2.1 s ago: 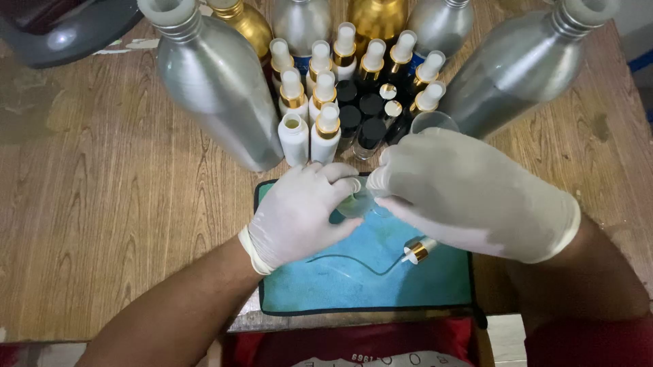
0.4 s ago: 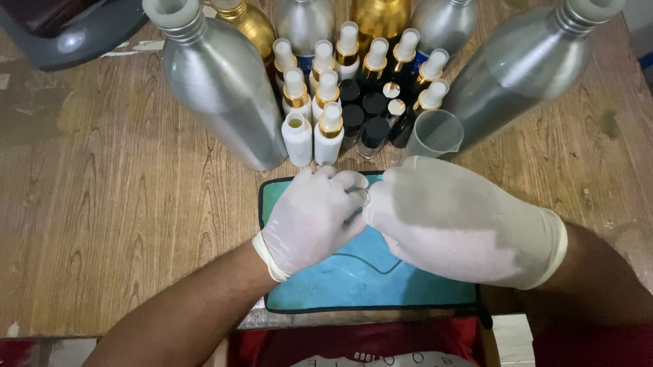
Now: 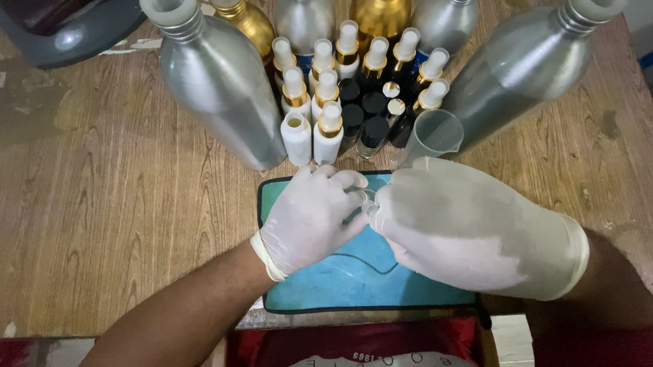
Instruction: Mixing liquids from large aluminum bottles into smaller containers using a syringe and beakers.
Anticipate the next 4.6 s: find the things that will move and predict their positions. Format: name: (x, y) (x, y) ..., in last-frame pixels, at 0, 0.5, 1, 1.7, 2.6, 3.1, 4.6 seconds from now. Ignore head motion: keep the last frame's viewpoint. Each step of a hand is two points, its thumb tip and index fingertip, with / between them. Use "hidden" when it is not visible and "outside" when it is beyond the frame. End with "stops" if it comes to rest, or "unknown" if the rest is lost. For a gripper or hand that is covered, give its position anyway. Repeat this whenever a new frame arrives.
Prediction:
clear plastic syringe: (370, 207) (375, 211) (378, 212) (380, 199) (391, 192) (395, 193) (395, 182)
small white bottle: (297, 140) (297, 140) (297, 140) (297, 140) (297, 140) (305, 145) (319, 192)
left hand: (366, 216)/(355, 206) (366, 220)/(356, 207) (367, 222)/(360, 203) (364, 222)/(360, 178) (319, 154)/(303, 112) (307, 131)/(303, 107) (340, 191)/(334, 171)
right hand: (389, 231)/(382, 221) (401, 233)/(402, 232) (405, 243)/(426, 246) (402, 211)/(399, 203) (437, 185)/(438, 163) (429, 180)/(438, 167) (474, 189)/(491, 176)

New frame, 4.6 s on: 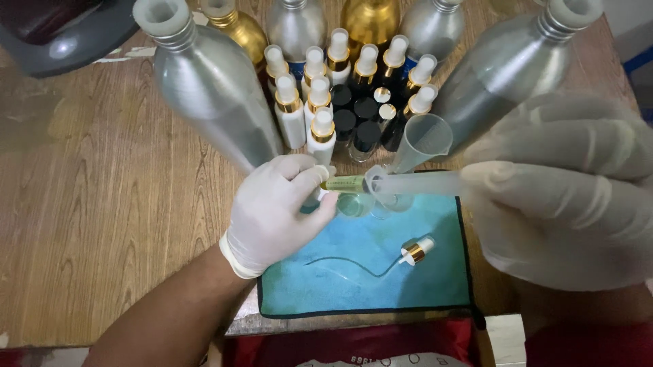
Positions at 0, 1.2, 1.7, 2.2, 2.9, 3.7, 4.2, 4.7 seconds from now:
clear plastic syringe: (388, 183) (386, 175) (372, 178) (361, 179) (349, 184) (357, 179) (384, 184) (379, 198)
small white bottle: (314, 194) (319, 194) (319, 196) (320, 197) (322, 197) (315, 192) (306, 167) (298, 155)
left hand: (335, 193)/(329, 173) (340, 197)/(333, 179) (340, 197)/(333, 179) (342, 199)/(334, 180) (343, 198)/(334, 178) (335, 191)/(325, 174) (313, 167)/(309, 146) (304, 153)/(300, 129)
right hand: (463, 190)/(477, 178) (450, 168)/(459, 147) (418, 177)/(411, 142) (389, 179)/(384, 154) (371, 190)/(359, 169) (388, 185)/(381, 167) (399, 182)/(397, 162) (383, 191)/(379, 176)

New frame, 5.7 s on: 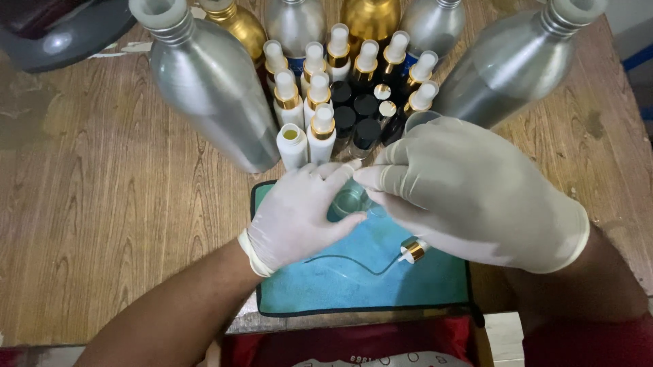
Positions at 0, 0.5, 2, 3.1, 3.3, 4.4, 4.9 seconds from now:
clear plastic syringe: (362, 192) hidden hidden (366, 206) (369, 209) (373, 193) (387, 180)
left hand: (361, 219)/(354, 167) (353, 224)/(350, 185) (353, 209)/(349, 201) (356, 216)/(353, 198) (357, 215)/(356, 197) (358, 222)/(354, 155) (306, 157)/(292, 120)
right hand: (370, 194)/(369, 182) (367, 213)/(365, 201) (379, 229)/(373, 215) (388, 226)/(396, 231) (404, 237)/(408, 233) (409, 179)/(398, 161) (442, 145)/(429, 139)

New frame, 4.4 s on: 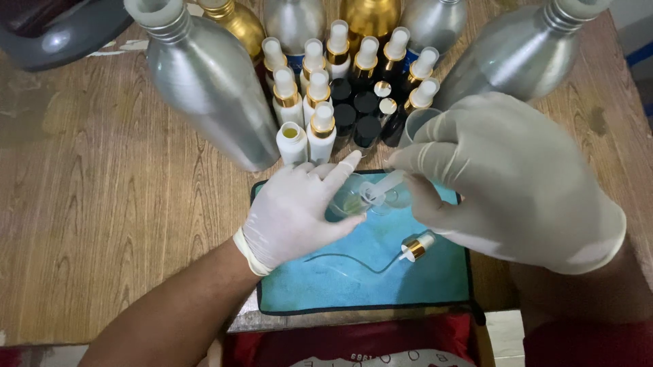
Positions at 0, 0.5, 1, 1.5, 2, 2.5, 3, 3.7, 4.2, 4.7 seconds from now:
clear plastic syringe: (374, 192) (388, 178) (390, 176) (389, 173) (388, 170) (380, 166) (377, 163) (369, 159) (357, 164) (349, 168)
small white bottle: (292, 145) (294, 147) (290, 151) (306, 179) (307, 188) (307, 188) (305, 186) (310, 187) stops
left hand: (360, 220)/(356, 153) (306, 155)/(292, 118) (298, 148)/(289, 120) (317, 180)/(309, 149) (325, 187)/(314, 168) (328, 186)/(316, 177) (324, 184)/(313, 174) (328, 185)/(316, 174) stops
right hand: (412, 177)/(399, 159) (445, 142)/(431, 137) (455, 144)/(442, 133) unknown

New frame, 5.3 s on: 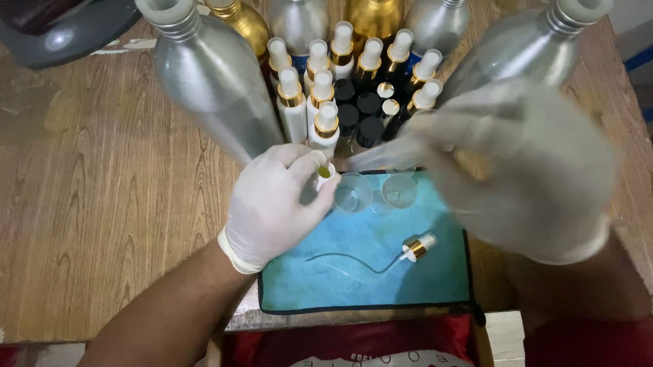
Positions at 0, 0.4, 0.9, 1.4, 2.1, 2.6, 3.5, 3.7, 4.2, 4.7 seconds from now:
clear plastic syringe: (383, 156) (463, 114) (439, 126) (419, 144) (420, 147) (420, 147) (420, 147) (420, 147) hidden hidden
gold and white spray pump with dip tube: (416, 248) (416, 248) (416, 248) (416, 248) (416, 248) (418, 255) (511, 172) (493, 177) (373, 168) (328, 182)
left hand: (334, 181)/(324, 162) (330, 179)/(322, 155) (332, 181)/(324, 156) (332, 180)/(326, 155) (333, 183)/(330, 155) (332, 180)/(329, 155) (329, 181)/(320, 155) (331, 182)/(322, 152) (334, 184)/(325, 147) (333, 191)/(327, 145)
right hand: (414, 151)/(411, 134) (501, 109)/(507, 85) (451, 113)/(461, 106) (433, 125)/(452, 131) (444, 255)/(446, 237) (426, 261)/(423, 257) (498, 204)/(482, 162) (479, 200)/(464, 165) (366, 198)/(361, 142) (342, 199)/(324, 178)

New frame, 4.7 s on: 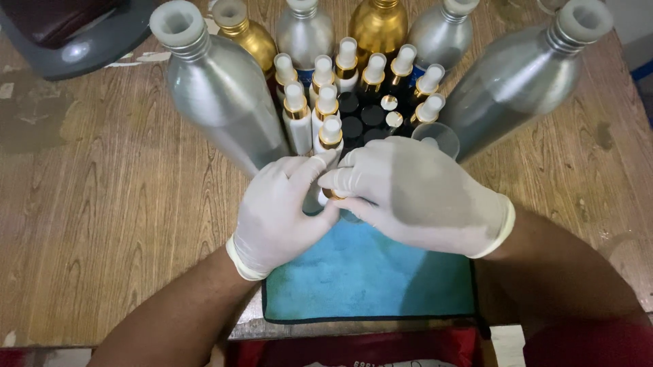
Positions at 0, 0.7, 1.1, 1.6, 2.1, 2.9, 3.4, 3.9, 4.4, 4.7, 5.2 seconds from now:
small white bottle: (318, 199) (321, 198) (323, 199) (325, 199) (326, 201) (329, 203) stops
gold and white spray pump with dip tube: (332, 192) (336, 188) (342, 191) (343, 188) (347, 189) (345, 196) (347, 192) (346, 194) (342, 197) stops
left hand: (337, 199)/(330, 155) (348, 203)/(327, 134) (344, 203)/(332, 142) (352, 204)/(333, 155) (351, 206)/(338, 154) (357, 210)/(343, 152) (349, 208)/(346, 153) (353, 206)/(345, 152) (356, 211)/(347, 157) (357, 213)/(348, 158) (361, 215)/(349, 157)
right hand: (345, 208)/(327, 187) (339, 202)/(334, 181) (334, 206)/(348, 187) (353, 211)/(344, 165) (340, 201)/(371, 190) (362, 207)/(354, 192) (345, 220)/(380, 188) (347, 213)/(365, 195) (364, 218)/(355, 202) (356, 216)/(361, 200) (364, 215)/(359, 202)

